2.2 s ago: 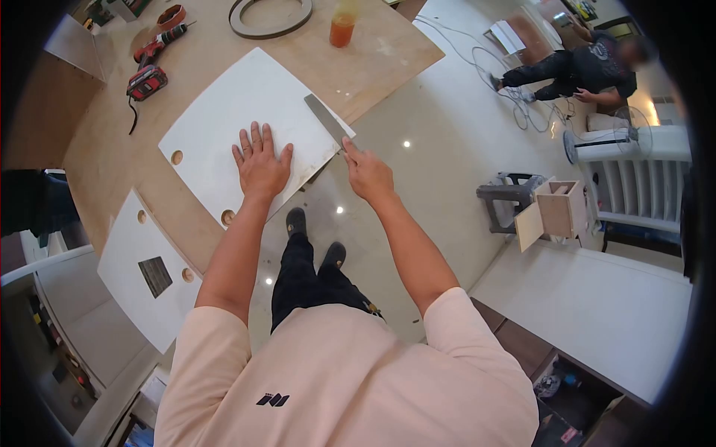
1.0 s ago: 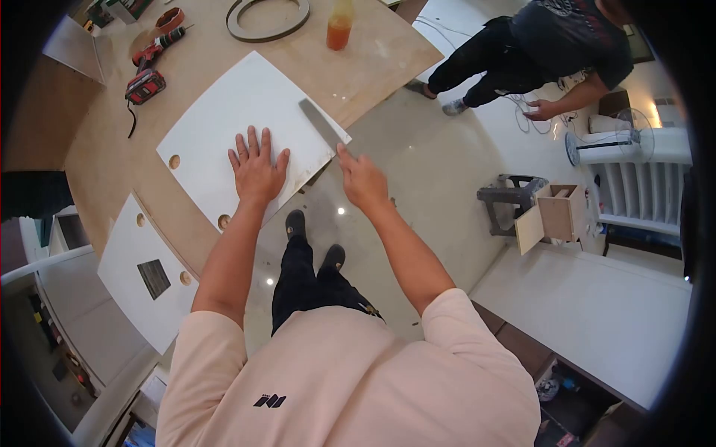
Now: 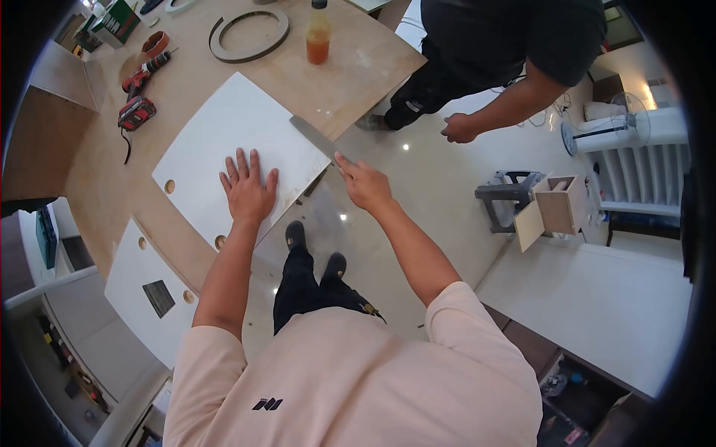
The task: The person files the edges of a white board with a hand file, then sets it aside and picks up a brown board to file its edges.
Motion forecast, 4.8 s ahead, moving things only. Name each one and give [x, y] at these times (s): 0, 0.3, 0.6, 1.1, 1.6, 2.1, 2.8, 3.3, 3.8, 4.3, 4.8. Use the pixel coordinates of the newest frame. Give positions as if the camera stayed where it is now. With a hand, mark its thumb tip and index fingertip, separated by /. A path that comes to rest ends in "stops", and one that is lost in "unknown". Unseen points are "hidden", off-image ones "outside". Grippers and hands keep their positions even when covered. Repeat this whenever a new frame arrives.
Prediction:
hand file with black and yellow handle: [329, 150] [332, 153] [335, 173] [384, 181] [423, 164] [384, 174] [393, 199] [387, 204] [381, 201] [369, 202] [366, 201]
right hand: [345, 176]/[339, 160] [349, 178]/[341, 162] [350, 197]/[343, 181] [388, 202]/[387, 185] [432, 183]/[428, 166] [399, 192]/[390, 175] [396, 223]/[398, 201] [398, 218]/[388, 204] [397, 217]/[383, 205] [377, 218]/[369, 203] [376, 221]/[367, 206]

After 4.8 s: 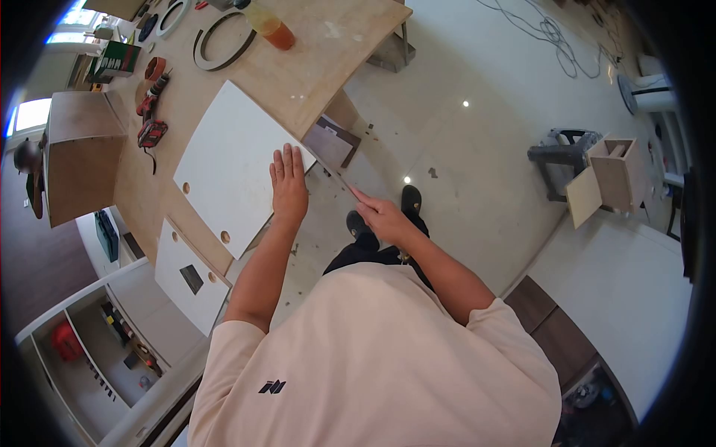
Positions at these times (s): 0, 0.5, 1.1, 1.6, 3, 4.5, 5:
hand file with black and yellow handle: [346, 184] [378, 169] [231, 249] [267, 320] [286, 291] [290, 307] [266, 295]
left hand: [293, 179]/[294, 148] [342, 188]/[345, 159] [244, 257]/[238, 248] [278, 325]/[278, 323] [298, 301]/[285, 292] [301, 310]/[299, 306] [276, 302]/[271, 298]
right hand: [355, 206]/[350, 188] [390, 188]/[386, 170] [261, 229]/[233, 215] [254, 237]/[228, 235] unknown

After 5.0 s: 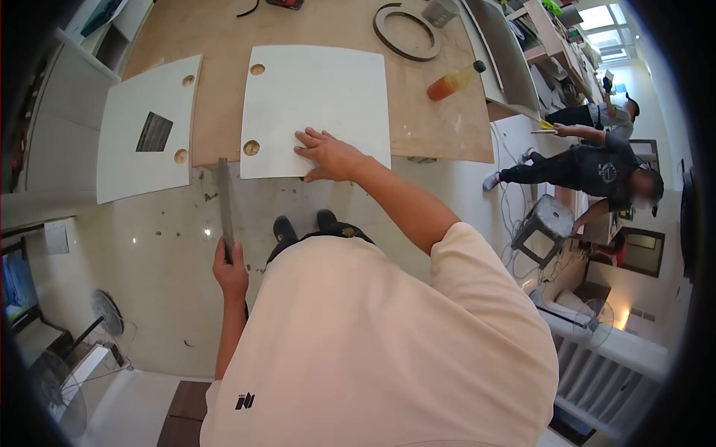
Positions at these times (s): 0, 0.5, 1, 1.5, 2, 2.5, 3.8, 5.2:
hand file with black and yellow handle: [227, 229] [220, 210] [246, 215] [251, 201] [250, 195] [253, 180] [310, 186] [386, 179]
left hand: [236, 244]/[227, 235] [231, 223]/[223, 214] [260, 222]/[237, 221] [265, 211]/[245, 207] [263, 203]/[245, 196] [264, 194]/[249, 184] [314, 203]/[302, 190] [385, 191]/[380, 181]
right hand: [310, 181]/[296, 148] [359, 179]/[340, 146] [322, 142]/[309, 116] [289, 132]/[278, 109] unknown

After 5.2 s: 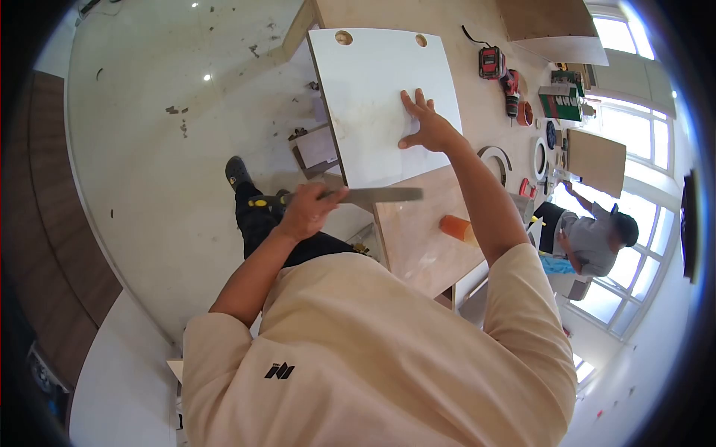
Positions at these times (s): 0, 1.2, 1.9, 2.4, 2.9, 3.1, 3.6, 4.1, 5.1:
hand file with black and yellow handle: [349, 196] [332, 121] [307, 45] [273, 26] [212, 14] [205, 4] [266, 7] [298, 6] [407, 16]
left hand: [333, 202]/[347, 186] [311, 130]/[332, 111] [291, 61]/[307, 38] [260, 42]/[274, 19] [195, 32]/[207, 12] [187, 16]/outside [245, 10]/outside [279, 12]/outside [412, 19]/[411, 11]

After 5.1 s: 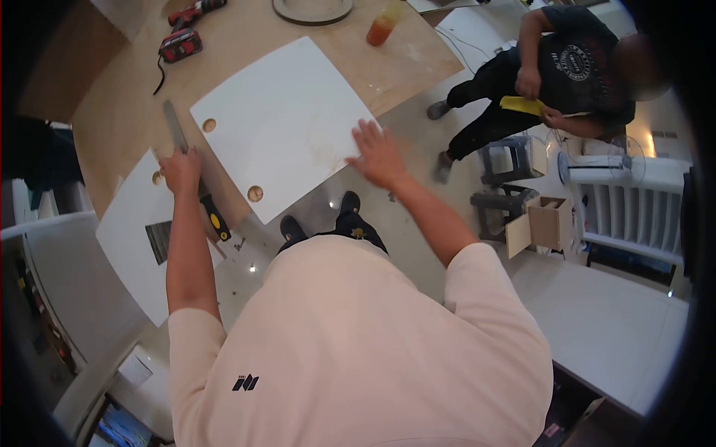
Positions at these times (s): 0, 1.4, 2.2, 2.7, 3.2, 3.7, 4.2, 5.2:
hand file with black and yellow handle: [185, 153] [193, 177] [193, 177] [193, 177] [193, 177] [193, 177] [189, 170] [250, 229]
board with one white face and one brown wood-grain face: [285, 123] [287, 124] [288, 87] [388, 34] [292, 104] [289, 121] [287, 114] [271, 117]
left hand: [189, 149]/[178, 154] [273, 237]/[268, 224] [285, 188]/[276, 173] [342, 167]/[330, 150] [260, 202]/[258, 182] [238, 209]/[231, 196] [195, 172]/[183, 170] [266, 231]/[251, 234]
right hand: [347, 160]/[353, 130] [379, 140]/[385, 132] [364, 156]/[365, 129] [434, 65]/[442, 55] [386, 104]/[369, 98] [353, 135]/[346, 137] [347, 138]/[342, 136] [277, 183]/[258, 175]

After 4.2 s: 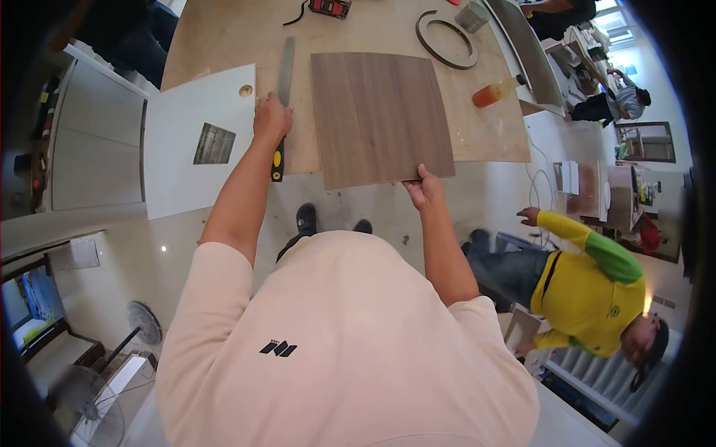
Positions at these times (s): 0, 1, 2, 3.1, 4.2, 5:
hand file with black and yellow handle: [282, 103] [314, 183] [334, 221] [338, 180] [326, 270] [333, 283]
left hand: [286, 108]/[275, 100] [328, 192]/[309, 188] [353, 240]/[340, 226] [348, 195]/[337, 178] [337, 277]/[322, 270] [348, 293]/[337, 285]
right hand: [423, 163]/[417, 160] [353, 162]/[340, 145] [374, 105]/[382, 82] unknown

